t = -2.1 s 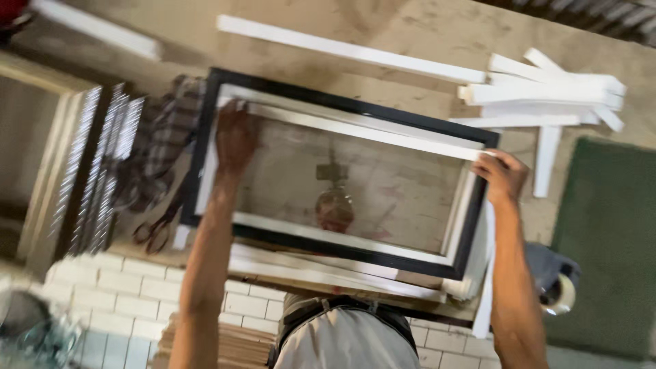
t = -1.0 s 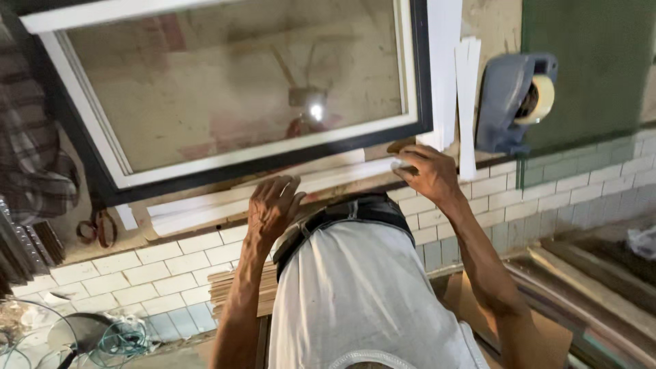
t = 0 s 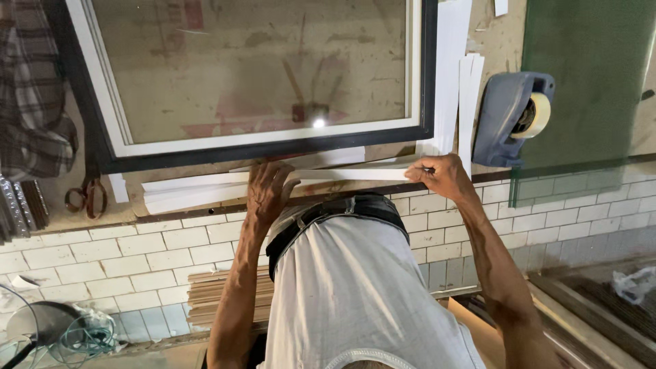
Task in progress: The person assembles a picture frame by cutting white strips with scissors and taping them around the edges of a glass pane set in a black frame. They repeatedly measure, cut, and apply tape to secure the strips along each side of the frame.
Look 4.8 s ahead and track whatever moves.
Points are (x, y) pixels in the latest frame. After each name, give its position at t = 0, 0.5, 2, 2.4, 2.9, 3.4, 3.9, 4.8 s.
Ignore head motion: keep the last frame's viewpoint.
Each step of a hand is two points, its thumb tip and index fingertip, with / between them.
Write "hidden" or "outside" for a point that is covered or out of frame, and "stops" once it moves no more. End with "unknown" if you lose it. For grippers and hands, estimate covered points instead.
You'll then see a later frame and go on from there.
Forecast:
long white strip: (282, 177) (288, 180) (268, 167) (292, 124) (279, 123) (266, 135) (264, 141) (272, 135)
left hand: (297, 181)/(292, 167) (292, 183)/(289, 173) (236, 176)/(230, 169) (137, 130)/(131, 124) (170, 144)/(140, 138) (155, 159)/(131, 148) (164, 165)/(141, 154) (301, 174)/(304, 170)
right hand: (408, 170)/(409, 168) (406, 185)/(407, 164) (440, 152)/(437, 154) (437, 109)/(438, 112) (409, 110)/(413, 107) (421, 130)/(423, 119) (461, 163)/(467, 155) (445, 179)/(458, 174)

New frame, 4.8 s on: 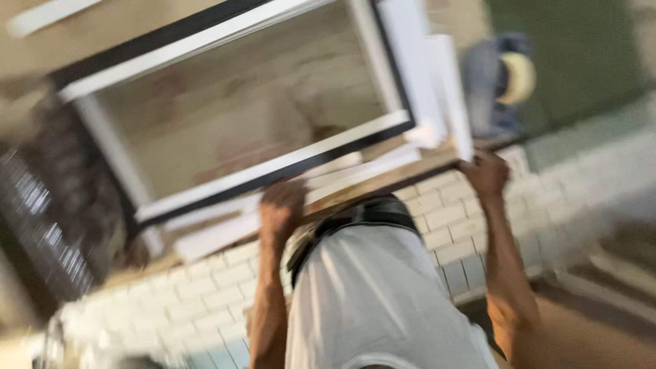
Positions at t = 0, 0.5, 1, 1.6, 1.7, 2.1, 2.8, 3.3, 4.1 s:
short white strip: hidden hidden (315, 181) (312, 195) (310, 196) (314, 202) (315, 194) (307, 178) (295, 186)
left hand: (305, 191)/(306, 187) (325, 197)/(322, 181) (286, 203)/(277, 191) (286, 212)/(269, 197) (288, 216)/(271, 198) (287, 214)/(273, 196) (287, 213)/(269, 196) (301, 203)/(291, 190) (341, 184)/(338, 167)
right hand: (452, 161)/(465, 152) (451, 145)/(473, 145) (380, 162)/(387, 147) (371, 176)/(372, 155) (365, 174)/(367, 152) (360, 168)/(362, 149) (366, 162)/(367, 155) (368, 170)/(366, 159) (361, 184)/(358, 155)

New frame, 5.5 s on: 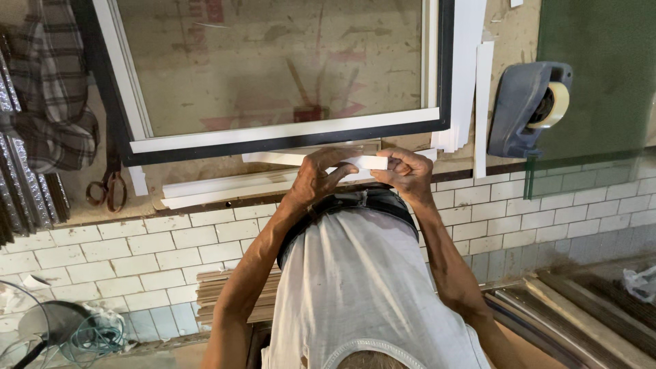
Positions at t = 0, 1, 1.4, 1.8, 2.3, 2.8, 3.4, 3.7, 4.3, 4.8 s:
short white strip: (315, 160) (365, 141) (440, 46) (423, 56) (428, 46) (437, 37) stops
piece of clear tape: hidden hidden hidden hidden hidden hidden hidden (510, 166) (524, 179) (469, 107)
left hand: (356, 172)/(356, 152) (319, 131)/(316, 121) outside (430, 35)/outside (439, 28)/outside (462, 85)/(466, 86) (360, 140)/(361, 138) (379, 132)/(379, 132) (394, 175)/(396, 169) (467, 114)/(464, 108)
right hand: (376, 171)/(381, 152) (437, 156)/(437, 160) (440, 126)/(435, 125) (428, 126)/(424, 128) (474, 156)/(475, 150) (541, 164)/(537, 157) (520, 158)/(519, 155) (507, 168)/(509, 165) (515, 172)/(519, 168) (518, 123)/(478, 106)

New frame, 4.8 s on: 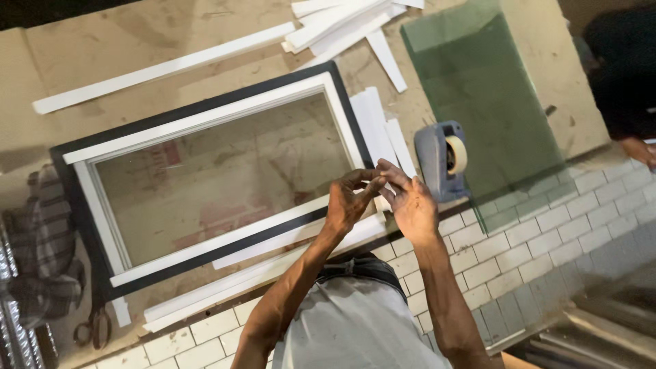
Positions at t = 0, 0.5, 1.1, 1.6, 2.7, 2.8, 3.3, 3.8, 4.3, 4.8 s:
piece of clear tape: (380, 176) (357, 155) (359, 76) (330, 76) (332, 75) (331, 74) (331, 71) hidden hidden hidden
left hand: (381, 182)/(381, 177) (351, 161)/(347, 159) (338, 113)/(330, 92) (341, 115)/(331, 92) (345, 115)/(325, 84) (344, 115)/(325, 84) (345, 116)/(327, 77) (338, 115)/(323, 56) (361, 121)/(352, 80) (379, 197)/(376, 173)
right hand: (420, 179)/(388, 174) (368, 157)/(366, 151) (367, 89)/(366, 82) (352, 93)/(340, 74) (346, 73)/(332, 73) (346, 72)/(329, 68) (440, 90)/(442, 65) (509, 183)/(514, 172) (457, 192)/(449, 191) (455, 207)/(455, 205)

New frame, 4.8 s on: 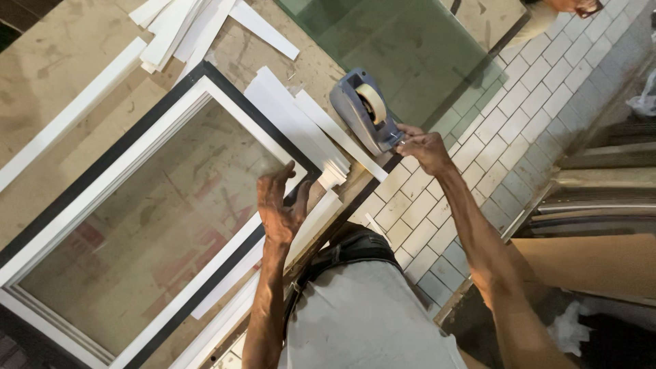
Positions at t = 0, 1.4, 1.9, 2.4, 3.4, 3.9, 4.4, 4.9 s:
piece of clear tape: (396, 141) (368, 165) (311, 163) (319, 177) (311, 180) (312, 178) hidden hidden
left hand: (309, 182)/(292, 162) (366, 163)/(366, 158) (303, 157)/(302, 154) (284, 168)/(292, 154) (291, 179)/(309, 174) (305, 177)/(305, 175) (309, 173)/(300, 171) (319, 183)/(295, 171)
right hand: (398, 147)/(398, 144) (377, 171)/(368, 164) (320, 166)/(317, 153) (330, 171)/(326, 168) (325, 189)/(315, 181) (365, 206)/(355, 201) (409, 154)/(406, 154) (397, 129)/(395, 127)

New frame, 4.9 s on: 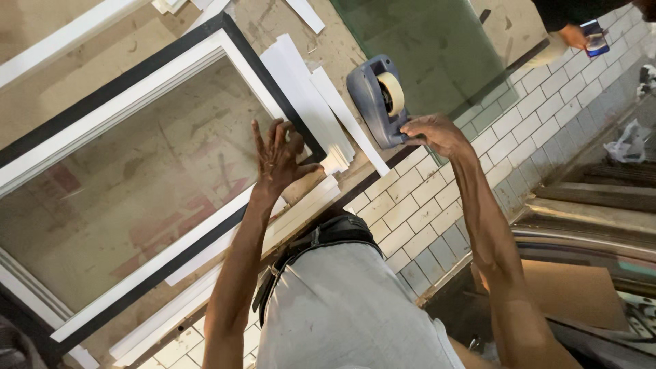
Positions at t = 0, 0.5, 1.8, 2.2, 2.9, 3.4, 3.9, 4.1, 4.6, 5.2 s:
short white strip: hidden hidden hidden hidden hidden (211, 269) (211, 269) (211, 269) (208, 270) (178, 293)
piece of clear tape: hidden (405, 139) (226, 181) outside hidden hidden outside (6, 288) (41, 275) (131, 256)
left hand: (319, 167)/(297, 150) (328, 176)/(318, 165) (214, 207)/(205, 191) outside outside outside (33, 289)/outside (66, 289)/(4, 302) (102, 281)/(35, 287) (182, 293)/(127, 271)
right hand: (406, 128)/(403, 126) (408, 145)/(408, 144) (257, 154)/(242, 147) (57, 224)/(28, 210) (119, 200)/(95, 168) (280, 217)/(269, 210) (272, 213)/(261, 208) (275, 215)/(266, 209) (270, 211)/(269, 210) (267, 248)/(264, 246)

